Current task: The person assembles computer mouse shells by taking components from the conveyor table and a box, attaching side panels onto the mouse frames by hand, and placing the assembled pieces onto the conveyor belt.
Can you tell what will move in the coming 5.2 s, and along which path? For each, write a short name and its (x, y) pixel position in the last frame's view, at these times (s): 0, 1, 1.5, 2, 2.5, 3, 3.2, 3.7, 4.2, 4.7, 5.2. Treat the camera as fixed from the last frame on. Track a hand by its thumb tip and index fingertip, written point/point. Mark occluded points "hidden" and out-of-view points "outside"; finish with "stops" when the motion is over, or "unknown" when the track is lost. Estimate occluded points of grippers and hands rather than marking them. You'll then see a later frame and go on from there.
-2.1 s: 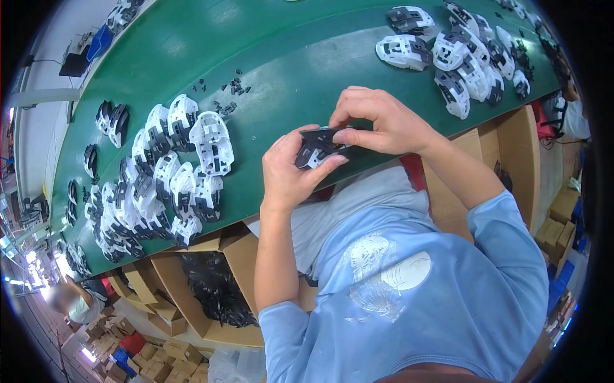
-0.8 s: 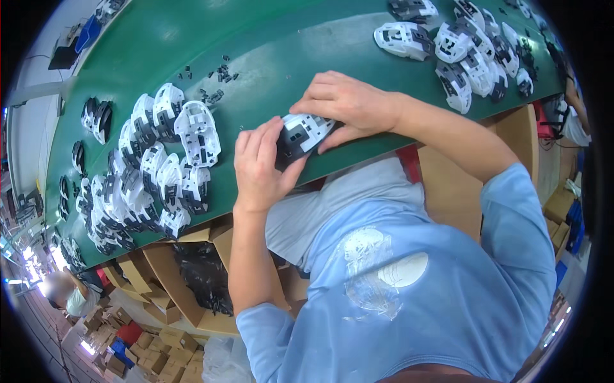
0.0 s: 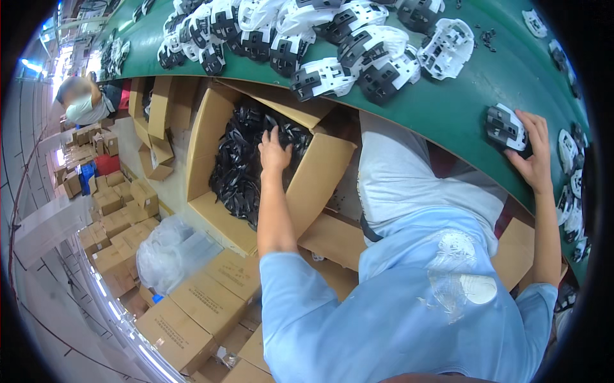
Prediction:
white and black mouse shell: (507, 129) (511, 132) (512, 139) (527, 150) (529, 144) (537, 149) (535, 148) (536, 149) (527, 163) (535, 144) outside
black curved side panel: hidden hidden (519, 134) (511, 137) (501, 143) (507, 137) (502, 138) (497, 147) (495, 164) hidden hidden
left hand: (284, 141)/(274, 128) (488, 202)/(509, 162) (509, 152)/(500, 122) (516, 172)/(485, 94) (487, 140)/(481, 101) (485, 131)/(488, 106) (486, 126)/(486, 105) (497, 124)/(487, 111) (477, 157)/(494, 118) (483, 130)/(491, 92) unknown
right hand: (512, 149)/(518, 110) (507, 207)/(514, 198) (530, 139)/(523, 132) (515, 159)/(520, 137) (507, 164)/(517, 141) (509, 158)/(517, 137) (505, 157)/(512, 137) (494, 168)/(502, 145) (493, 173)/(510, 125) (501, 168)/(519, 121) (543, 258)/(545, 255)

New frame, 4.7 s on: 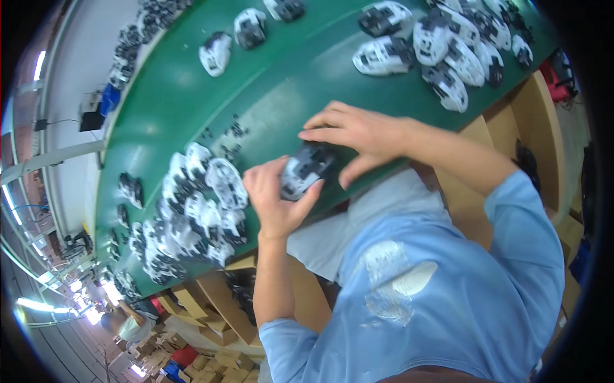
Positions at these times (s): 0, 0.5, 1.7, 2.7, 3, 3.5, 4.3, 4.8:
white and black mouse shell: (307, 170) (185, 63) (166, 152) stops
white and black mouse shell: hidden hidden (325, 188) (336, 184) (332, 184) stops
black curved side panel: hidden hidden (328, 176) (325, 163) (324, 178) (321, 178) (324, 174) (324, 182)
left hand: (308, 176)/(278, 156) (189, 68)/(165, 62) (334, 196)/(317, 161) (333, 188)/(322, 172) (330, 186)/(321, 171) (330, 182)/(321, 168) (331, 181)/(324, 169) (325, 189)/(318, 172)
right hand: (347, 179)/(313, 138) (507, 120)/(506, 114) (354, 181)/(349, 176) (347, 164)/(338, 158) (348, 172)/(338, 167) (348, 173)/(336, 169) (357, 173)/(343, 167) (350, 173)/(338, 169)

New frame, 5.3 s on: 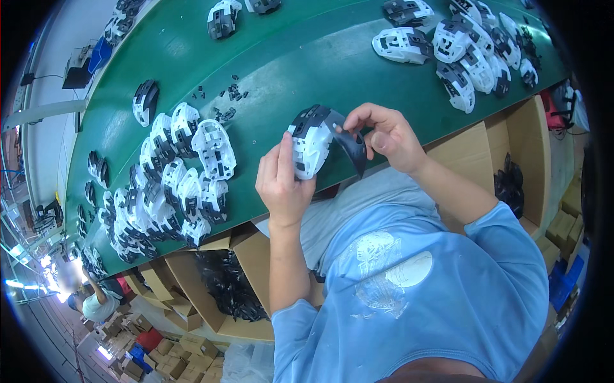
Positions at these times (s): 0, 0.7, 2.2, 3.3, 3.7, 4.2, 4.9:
white and black mouse shell: (313, 141) (319, 165) (310, 193) (321, 188) (315, 184) (323, 161) (322, 146)
black curved side panel: (352, 149) (336, 187) (319, 184) (320, 168) (322, 169) (340, 173) (336, 152)
left hand: (308, 155)/(286, 131) (314, 164)/(287, 131) (326, 196)/(305, 174) (329, 179)/(319, 165) (330, 179)/(319, 165) (333, 183)/(295, 139) (318, 161)/(303, 127)
right hand: (361, 139)/(346, 126) (335, 122)/(324, 105) (336, 194)/(326, 174) (335, 168)/(324, 161) (344, 184)/(328, 171) (357, 178)/(316, 125) (343, 151)/(315, 119)

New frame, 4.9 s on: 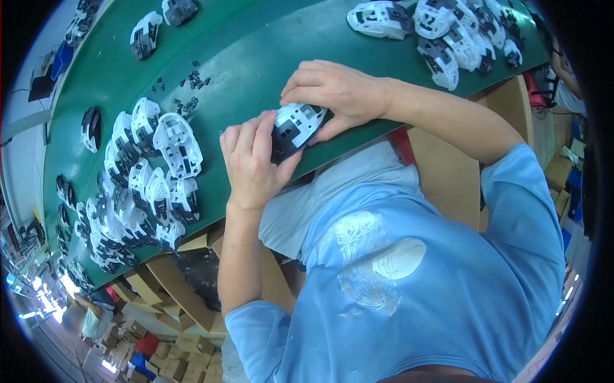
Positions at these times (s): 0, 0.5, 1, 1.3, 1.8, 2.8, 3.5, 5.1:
white and black mouse shell: (297, 129) (302, 127) (307, 100) (313, 93) (282, 116) (282, 147) (249, 173) (258, 156)
black curved side panel: hidden hidden hidden hidden (291, 242) (284, 113) (266, 161) (282, 167)
left hand: (294, 146)/(275, 110) (296, 143)/(282, 108) (189, 246)/(184, 247) (236, 249)/(229, 251) (295, 243)/(291, 226) (309, 164)/(249, 122) (275, 172)/(215, 166) (281, 192)/(224, 133)
right hand: (320, 133)/(288, 101) (319, 131)/(286, 99) (340, 116)/(307, 63) (342, 104)/(315, 56) (282, 261)/(256, 251) (292, 116)/(272, 87) (279, 163)/(260, 141) (305, 177)/(255, 108)

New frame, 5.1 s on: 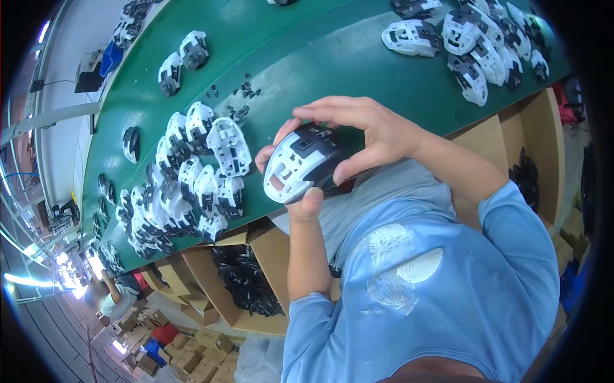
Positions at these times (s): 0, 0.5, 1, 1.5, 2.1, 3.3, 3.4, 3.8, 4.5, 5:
white and black mouse shell: (301, 163) (335, 138) (332, 138) (327, 174) (334, 177) (350, 180) (341, 181) (344, 182) (333, 161) (342, 146)
black curved side panel: (322, 173) (348, 147) (344, 149) (330, 178) (339, 174) hidden hidden (349, 169) (338, 153) (356, 153)
left hand: (320, 195)/(272, 140) (336, 157)/(311, 123) (337, 149)/(312, 119) (333, 174)/(314, 148) (333, 181)/(326, 157) (346, 187)/(336, 175) (348, 186)/(335, 175) (346, 184)/(333, 174) (339, 167)/(326, 142) (340, 169)/(321, 135)
right hand: (342, 184)/(300, 120) (360, 150)/(324, 110) (356, 146)/(322, 107) (348, 179)/(328, 157) (354, 179)/(338, 156) (354, 156)/(336, 143) (350, 166)/(329, 159) (354, 181)/(332, 164) (351, 160)/(324, 150) (366, 157)/(326, 115)

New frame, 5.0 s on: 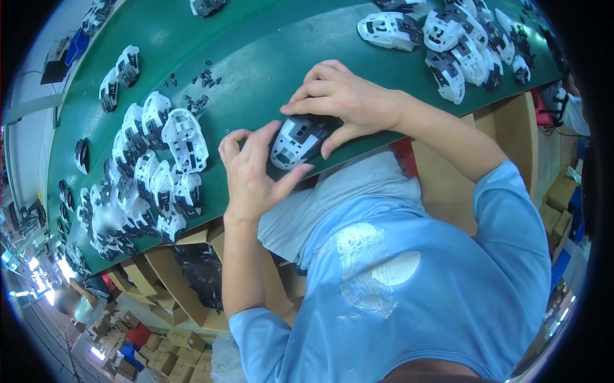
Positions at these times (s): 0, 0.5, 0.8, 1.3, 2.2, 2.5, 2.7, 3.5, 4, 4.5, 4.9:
white and black mouse shell: (301, 140) (300, 134) (178, 43) (131, 17) stops
white and black mouse shell: (128, 65) (128, 65) (128, 65) (125, 70) (321, 305) hidden hidden hidden hidden hidden hidden
white and black mouse shell: (207, 5) (207, 5) (207, 5) (207, 5) (207, 5) (207, 5) (207, 5) (278, 126) (281, 134) (285, 123) (287, 145)
black curved side panel: hidden hidden hidden hidden hidden hidden hidden hidden (504, 132) (320, 106) (312, 115)
left hand: (300, 164)/(279, 128) (307, 148)/(280, 123) (199, 53)/(164, 44) (140, 70)/(114, 86) (331, 300)/(331, 300) (234, 276)/(225, 272) (193, 68)/(151, 65) (261, 141)/(249, 109) (266, 150)/(250, 116) (289, 144)/(258, 111) (307, 155)/(271, 126)
right hand: (327, 151)/(285, 106) (329, 149)/(287, 110) (324, 133)/(300, 87) (326, 132)/(315, 106) (337, 54)/(323, 48) (339, 123)/(328, 110) (360, 157)/(351, 141) (464, 173)/(467, 165) (505, 136)/(502, 124) (318, 105)/(310, 87) (303, 117)/(302, 106)

